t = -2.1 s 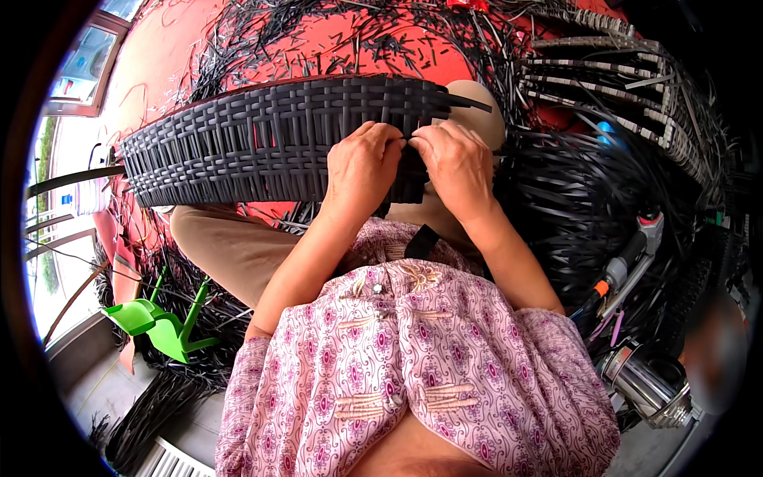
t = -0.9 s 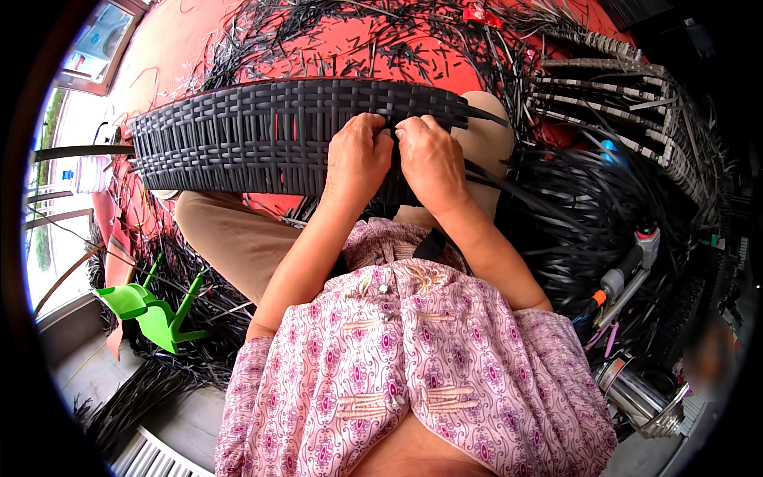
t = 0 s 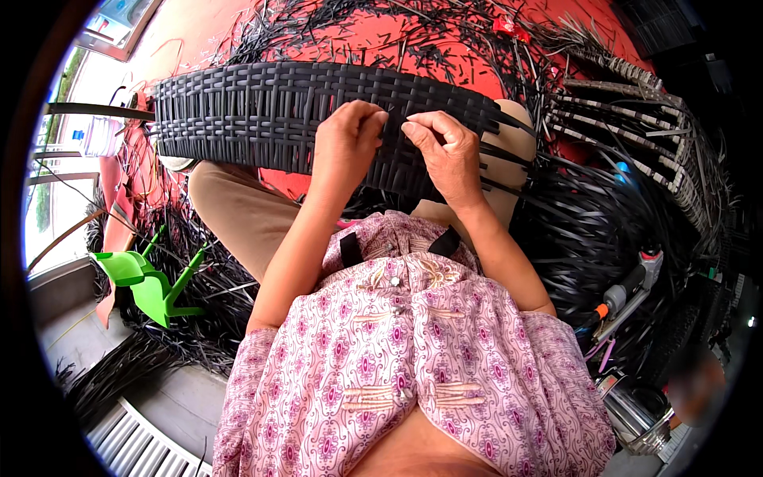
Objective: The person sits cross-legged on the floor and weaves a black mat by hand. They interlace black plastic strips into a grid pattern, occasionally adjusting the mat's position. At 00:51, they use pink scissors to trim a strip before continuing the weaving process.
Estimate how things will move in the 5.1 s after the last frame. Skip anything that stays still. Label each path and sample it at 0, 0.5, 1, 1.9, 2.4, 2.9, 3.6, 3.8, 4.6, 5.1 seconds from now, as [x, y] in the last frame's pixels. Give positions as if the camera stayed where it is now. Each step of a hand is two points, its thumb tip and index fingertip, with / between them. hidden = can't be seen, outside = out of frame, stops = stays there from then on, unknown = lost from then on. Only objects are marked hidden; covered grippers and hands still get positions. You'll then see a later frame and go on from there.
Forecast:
black woven mat: [324, 119] [327, 120] [323, 122] [322, 123] [326, 123] [312, 130] [315, 126] [314, 125] [297, 131] [304, 129]
black plastic weaving strip: [395, 120] [397, 123] [389, 125] [370, 120] [357, 120] [313, 125] [333, 118] [328, 115] [283, 121] [301, 113]
left hand: [383, 115]/[381, 113] [386, 120]/[381, 115] [381, 125]/[375, 121] [359, 117]/[354, 111] [351, 120]/[351, 113] [296, 124]/[297, 129] [326, 116]/[322, 112] [320, 118]/[321, 113] [267, 123]/[269, 126] [295, 117]/[284, 112]
right hand: [407, 127]/[411, 125] [407, 124]/[409, 126] [395, 125]/[402, 124] [376, 122]/[381, 119] [362, 120]/[369, 122] [333, 125]/[341, 105] [339, 116]/[346, 117] [334, 115]/[343, 119] [294, 115]/[299, 95] [303, 109]/[312, 107]

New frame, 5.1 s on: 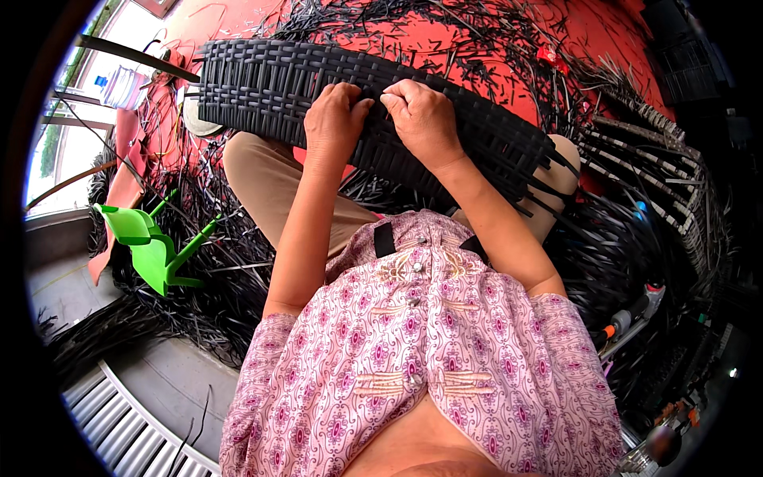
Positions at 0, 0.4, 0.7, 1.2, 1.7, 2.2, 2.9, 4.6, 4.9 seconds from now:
black woven mat: [376, 116] [374, 115] [373, 114] [369, 113] [361, 112] [361, 111] [356, 109] [344, 108] [352, 107]
black plastic weaving strip: [376, 99] [369, 102] [369, 100] [340, 91] [338, 84] [343, 91] [341, 90] [295, 68] [313, 78]
left hand: [366, 102]/[354, 95] [356, 99]/[357, 92] [361, 98]/[357, 93] [320, 86]/[320, 89] [326, 85]/[323, 84] [333, 91]/[331, 86] [332, 93]/[332, 83] [284, 70]/[288, 70] [308, 86]/[301, 80]
right hand: [384, 96]/[391, 96] [379, 100]/[386, 102] [378, 100]/[382, 101] [356, 105]/[365, 87] [349, 82]/[355, 83] [353, 90]/[363, 98] [347, 90]/[353, 92] [304, 67]/[308, 66] [315, 73]/[320, 68]

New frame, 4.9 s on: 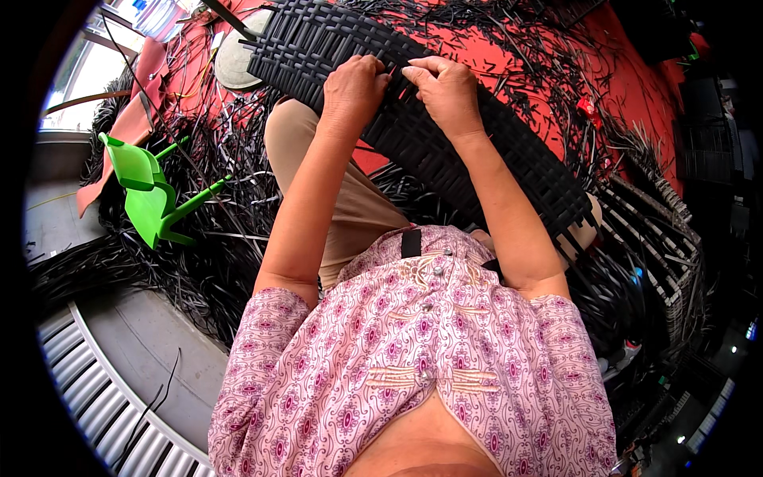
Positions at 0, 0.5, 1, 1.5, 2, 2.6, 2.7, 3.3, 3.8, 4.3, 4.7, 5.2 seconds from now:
black woven mat: [427, 116] [427, 115] [422, 113] [419, 108] [421, 104] [420, 106] [421, 106] [417, 105] [405, 98] stops
black plastic weaving strip: [396, 72] [391, 75] [389, 75] [350, 47] [370, 59] [364, 62] [364, 61] [341, 49] [319, 39] [336, 37] [338, 44] [334, 47]
left hand: [385, 77]/[378, 68] [379, 71]/[379, 67] [381, 72]/[378, 71] [332, 38]/[331, 41] [363, 62]/[353, 55] [357, 58]/[358, 53] [358, 60]/[358, 57] [327, 42]/[327, 46] [316, 34]/[313, 34] [329, 40]/[324, 39] [328, 46]/[329, 41] [328, 47]/[330, 41]
right hand: [406, 70]/[409, 65] [403, 80]/[404, 76] [396, 75]/[403, 71] [362, 65]/[368, 40] [376, 58]/[381, 56] [372, 65]/[372, 59] [370, 63]/[370, 58] [352, 71]/[360, 52] [323, 46]/[327, 34] [340, 30]/[343, 33] [343, 41]/[352, 45] [339, 45]/[347, 47]

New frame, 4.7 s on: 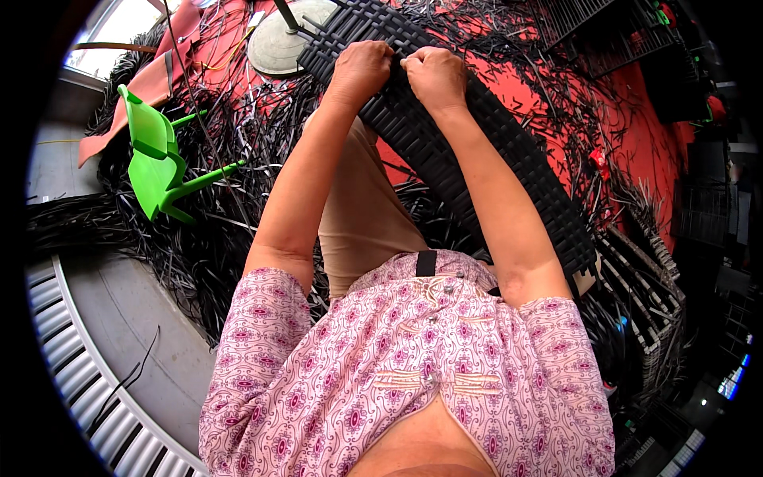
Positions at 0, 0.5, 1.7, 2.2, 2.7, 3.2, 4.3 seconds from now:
black woven mat: [455, 130] [452, 128] [468, 124] [534, 202] [515, 196] [550, 224] [536, 204]
black plastic weaving strip: [398, 58] [393, 60] [469, 100] [549, 180] [528, 189] [498, 174] [479, 159]
left hand: [387, 58]/[387, 53] [387, 59]/[389, 53] [355, 33]/[352, 35] [405, 136]/[401, 141] [414, 154]/[409, 150] [468, 159]/[467, 153] [468, 153]/[460, 145]
right hand: [406, 59]/[412, 64] [399, 60]/[406, 64] [586, 171]/[587, 191] [628, 205]/[624, 216] [630, 210]/[629, 213] [530, 172]/[528, 151] [496, 160]/[493, 161]

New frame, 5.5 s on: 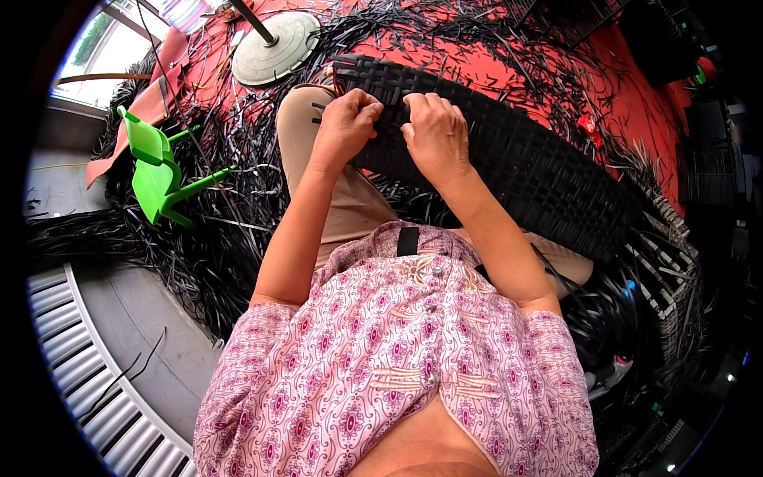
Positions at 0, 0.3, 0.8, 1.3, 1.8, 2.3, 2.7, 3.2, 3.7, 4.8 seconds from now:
black plastic weaving strip: [393, 110] [372, 100] [390, 97] [383, 105] [380, 103] [349, 96] [356, 90] [357, 93] [353, 93] [338, 99]
left hand: [379, 106]/[375, 111] [342, 90]/[343, 97] [382, 102]/[370, 98] [375, 101]/[371, 94] [373, 102]/[367, 103] [337, 94]/[337, 97] [350, 91]/[342, 89] [350, 94]/[346, 92] [347, 92]/[350, 91] [324, 94]/[330, 90]
right hand: [406, 123]/[411, 101] [392, 116]/[402, 98] [400, 87]/[400, 90] [389, 101]/[397, 105] [383, 101]/[393, 103] [362, 102]/[364, 86] [362, 87]/[366, 83] [366, 94]/[369, 94] [359, 94]/[363, 93] [388, 142]/[405, 118]

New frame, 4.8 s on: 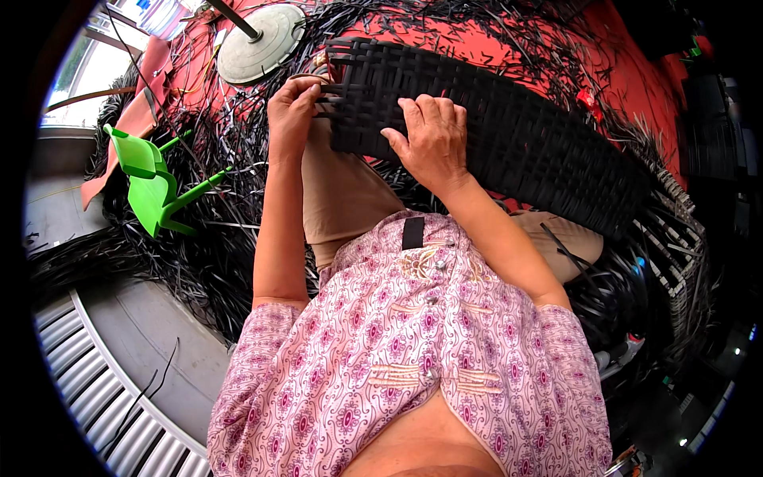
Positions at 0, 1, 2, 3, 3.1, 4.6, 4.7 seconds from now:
black woven mat: [483, 128] [507, 138] [522, 151] [541, 155] [542, 155] [507, 145] [505, 145]
left hand: [317, 86]/[323, 81] [376, 107]/[379, 92] [372, 106]/[372, 92] [369, 105]/[367, 90] [368, 105]/[367, 90] [374, 112]/[375, 97] [375, 112]/[376, 97]
right hand: [390, 132]/[406, 105] [453, 145]/[474, 121] [540, 165]/[559, 159] [586, 196]/[609, 190] [586, 196]/[609, 191] [533, 157]/[554, 146] [522, 159]/[544, 144]

